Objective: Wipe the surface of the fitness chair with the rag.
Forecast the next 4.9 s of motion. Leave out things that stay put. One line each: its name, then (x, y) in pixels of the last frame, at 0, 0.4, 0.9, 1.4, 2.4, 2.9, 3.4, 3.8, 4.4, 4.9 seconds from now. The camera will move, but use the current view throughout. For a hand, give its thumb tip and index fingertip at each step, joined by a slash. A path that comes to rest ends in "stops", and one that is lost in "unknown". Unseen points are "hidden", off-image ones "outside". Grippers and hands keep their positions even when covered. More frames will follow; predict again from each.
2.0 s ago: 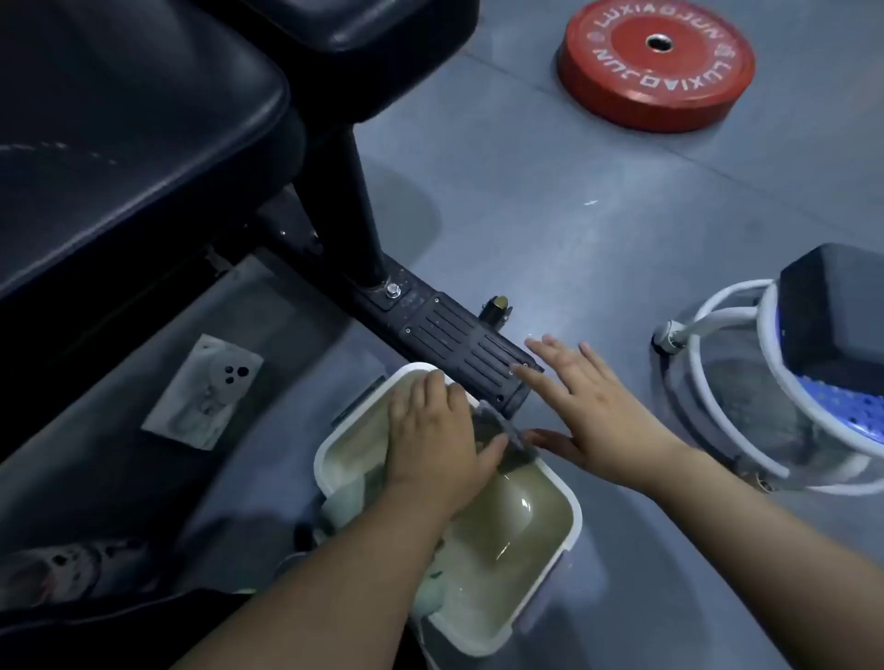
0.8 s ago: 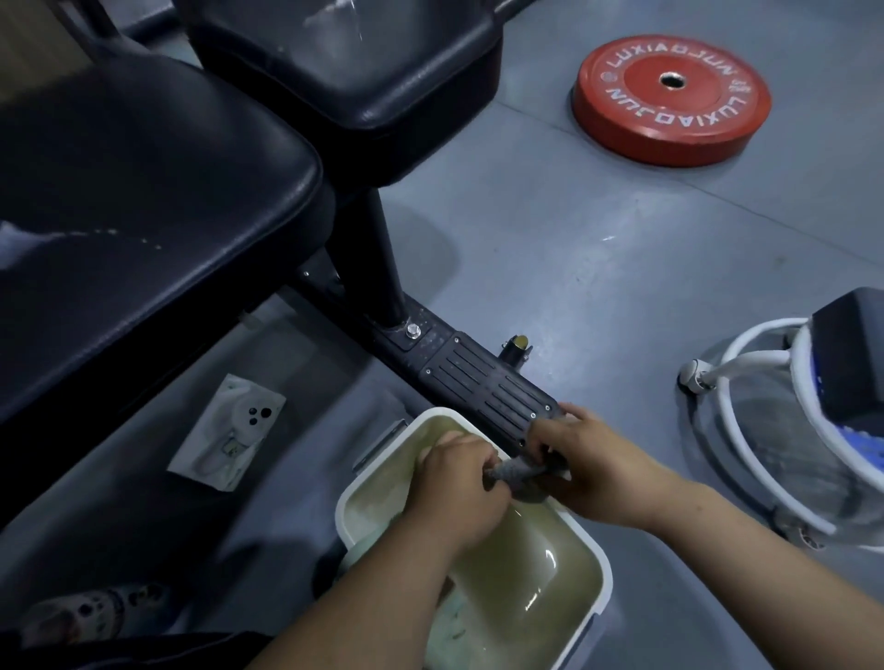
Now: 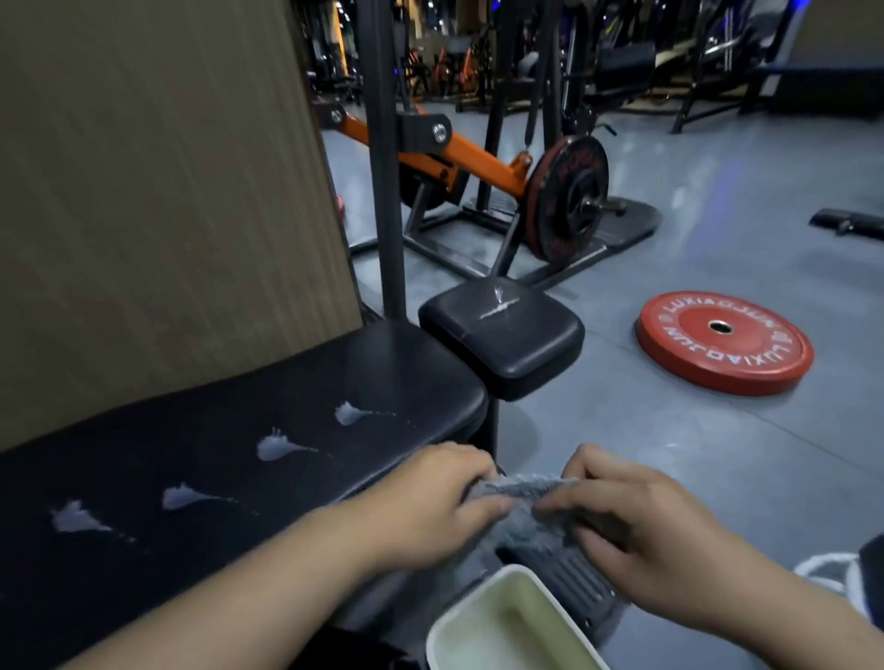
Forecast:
light gray rag: (514, 522) (422, 361) (437, 375) (419, 358) (492, 328) (472, 310) (493, 291) (524, 296) (485, 331) (457, 297)
left hand: (518, 499)/(491, 497) (399, 336)/(389, 320) (406, 334)/(396, 317) (371, 354)/(367, 352) (455, 371)/(406, 328) stops
right hand: (579, 521)/(532, 512) (463, 344)/(444, 334) (463, 373)/(472, 382) (415, 369)/(403, 351) (474, 347)/(467, 321) (446, 327)/(439, 299) (482, 296)/(481, 280) (525, 304)/(515, 288) (460, 338)/(444, 322) (416, 307)/(417, 313)

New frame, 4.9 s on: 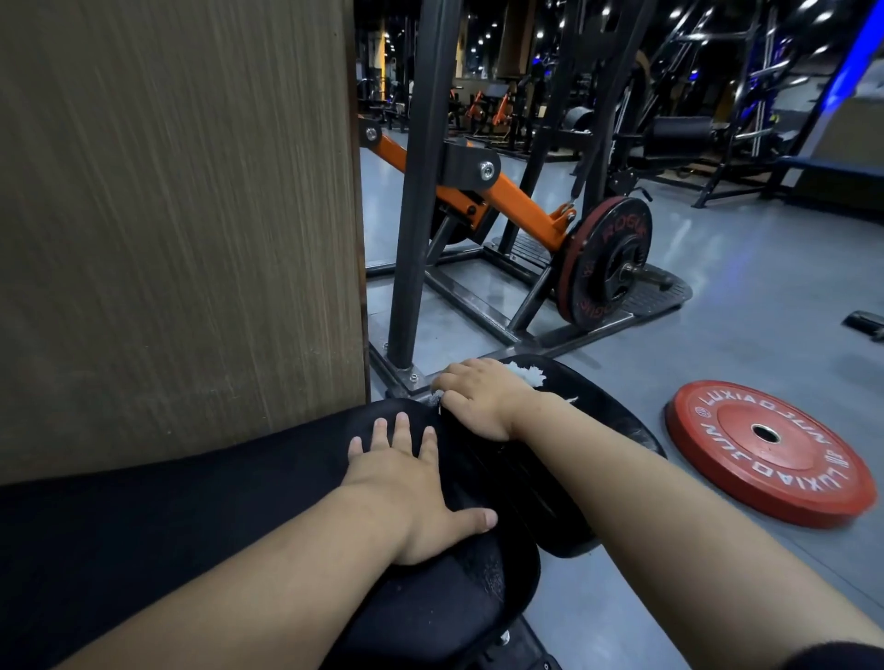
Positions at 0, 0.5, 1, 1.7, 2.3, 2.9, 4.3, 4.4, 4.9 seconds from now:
light gray rag: (497, 381) (544, 384) (590, 386) (646, 500) (607, 505) (536, 482) (510, 431) (526, 408) (545, 450)
right hand: (443, 390)/(439, 390) (500, 352)/(502, 361) (580, 401)/(588, 398) (622, 569)/(644, 483) (610, 519)/(585, 466) (512, 482)/(510, 419) (491, 398)/(489, 360) (511, 382)/(508, 348) (522, 417)/(515, 406)

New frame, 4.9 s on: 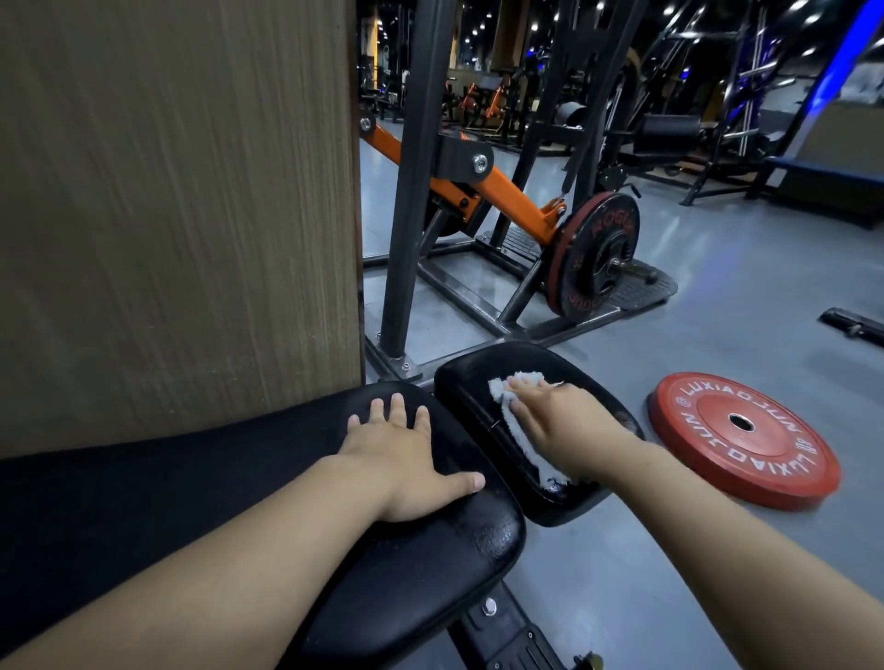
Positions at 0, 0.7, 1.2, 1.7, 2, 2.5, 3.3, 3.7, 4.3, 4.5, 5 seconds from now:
light gray rag: (532, 428) (437, 487) (389, 399) (400, 560) (362, 544) (316, 426) (304, 600) (279, 487) (246, 660) (227, 662) (189, 501)
left hand: (482, 472)/(422, 401) (297, 638)/(256, 453) (295, 653)/(261, 453) (294, 656)/(249, 459) outside/(183, 465) outside/(157, 491) outside/(149, 495) outside/(156, 493) outside outside outside
right hand: (511, 397)/(505, 388) (415, 517)/(400, 455) (354, 396)/(363, 367) (371, 621)/(376, 504) (322, 567)/(328, 489) (274, 432)/(284, 395) (293, 607)/(279, 523) (242, 462)/(260, 405) (219, 650)/(235, 524) outside/(222, 535) (143, 481)/(162, 422)

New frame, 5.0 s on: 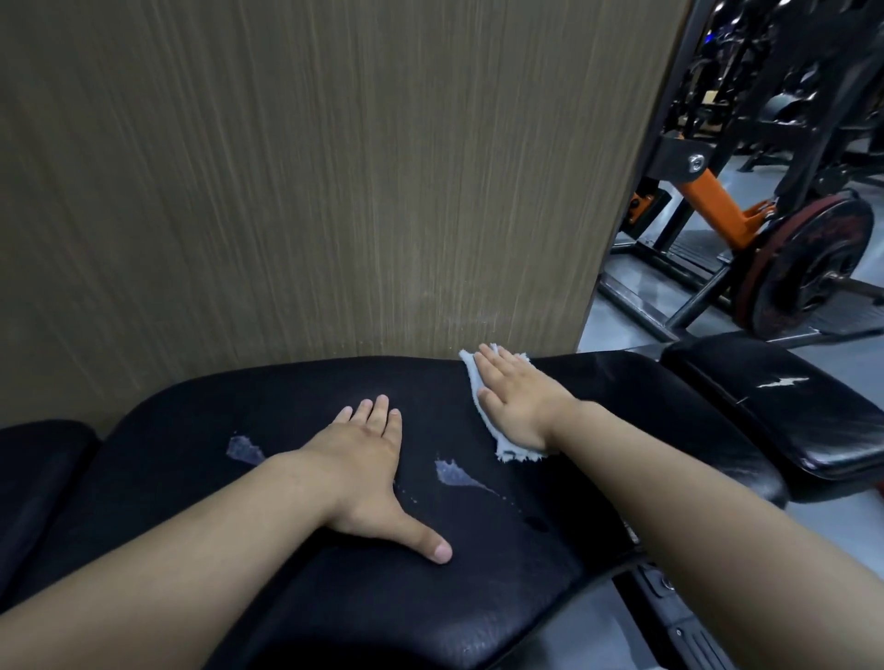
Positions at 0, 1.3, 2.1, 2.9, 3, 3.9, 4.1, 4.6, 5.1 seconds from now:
light gray rag: (503, 406) (451, 399) (429, 561) (387, 402) (380, 404) (189, 438) (178, 439) (123, 572) (349, 575)
left hand: (445, 552)/(398, 402) (350, 584)/(284, 422) (210, 648)/(160, 469) (204, 643)/(154, 467) (204, 643)/(154, 467) (63, 591)/(69, 465) (76, 570)/(73, 479) (27, 666)/(47, 509) (91, 619)/(104, 538)
right hand: (482, 384)/(481, 349) (428, 376)/(433, 344) (394, 557)/(404, 467) (365, 381)/(368, 346) (356, 385)/(358, 350) (147, 424)/(173, 377) (131, 433)/(156, 383) (67, 581)/(92, 492) (285, 586)/(338, 475)

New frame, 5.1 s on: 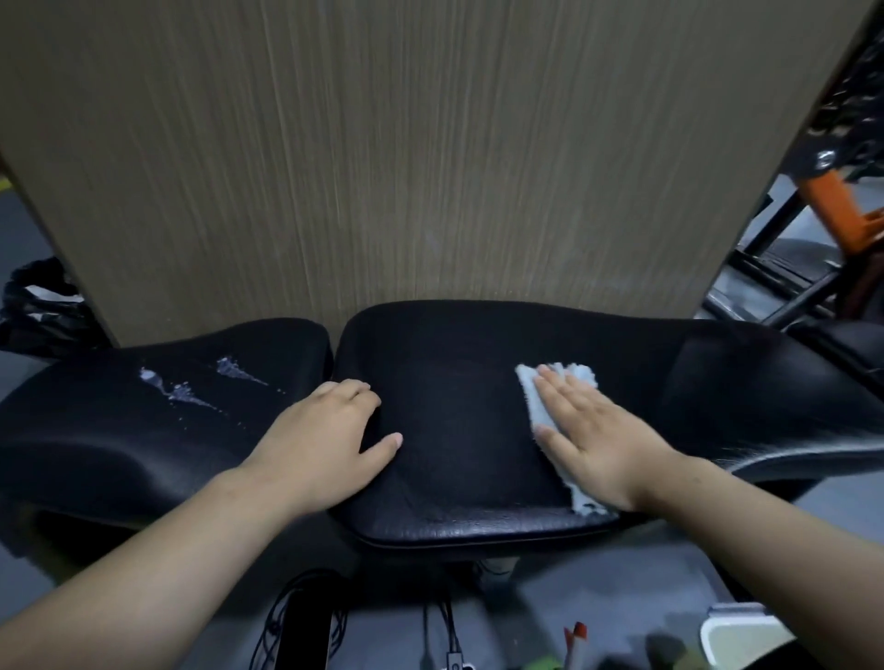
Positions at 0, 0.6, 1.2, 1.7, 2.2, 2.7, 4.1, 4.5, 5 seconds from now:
light gray rag: (564, 434) (393, 470) (367, 356) (423, 326) (510, 326) (663, 345) outside (859, 441) (800, 442)
left hand: (405, 426)/(386, 386) (274, 387)/(302, 360) (285, 362)/(306, 336) (374, 355)/(366, 363) (512, 339)/(493, 315) (662, 358)/(640, 337) (752, 401)/(698, 355) (743, 390)/(694, 350) (671, 393)/(617, 358)
right hand: (530, 427)/(539, 371) (361, 470)/(373, 399) (336, 345)/(335, 313) (401, 304)/(418, 311) (493, 302)/(506, 310) (643, 321)/(657, 328) outside (864, 463)/(859, 394) (801, 464)/(780, 400)

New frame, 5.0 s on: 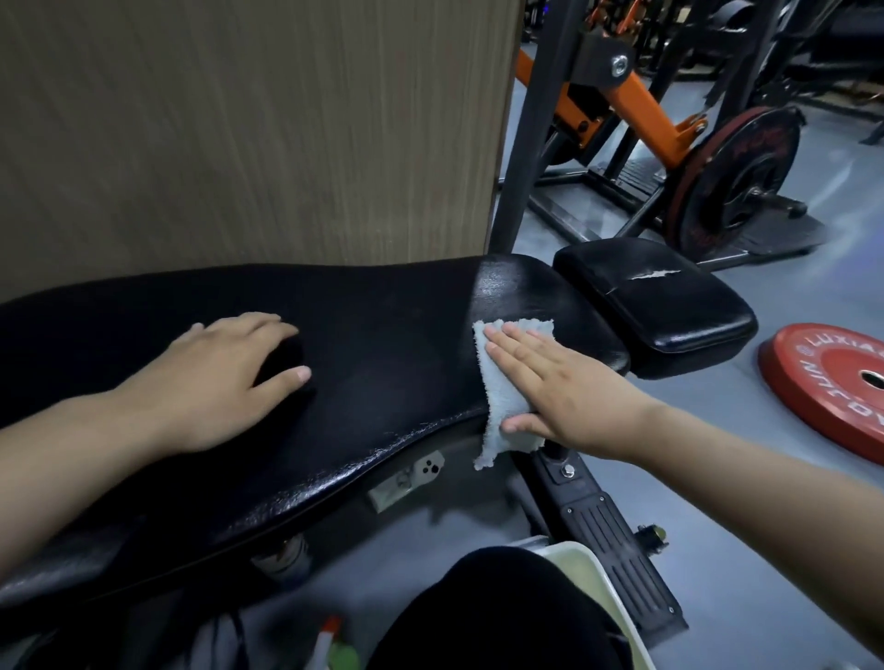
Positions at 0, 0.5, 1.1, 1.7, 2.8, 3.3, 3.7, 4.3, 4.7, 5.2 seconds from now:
light gray rag: (508, 387) (351, 440) (133, 523) outside outside outside outside outside outside outside
left hand: (309, 366)/(300, 325) (148, 437)/(148, 380) (39, 469)/(56, 410) outside outside outside outside outside outside outside
right hand: (499, 414)/(499, 342) (343, 481)/(335, 386) (83, 597)/(132, 463) outside outside outside outside outside outside outside

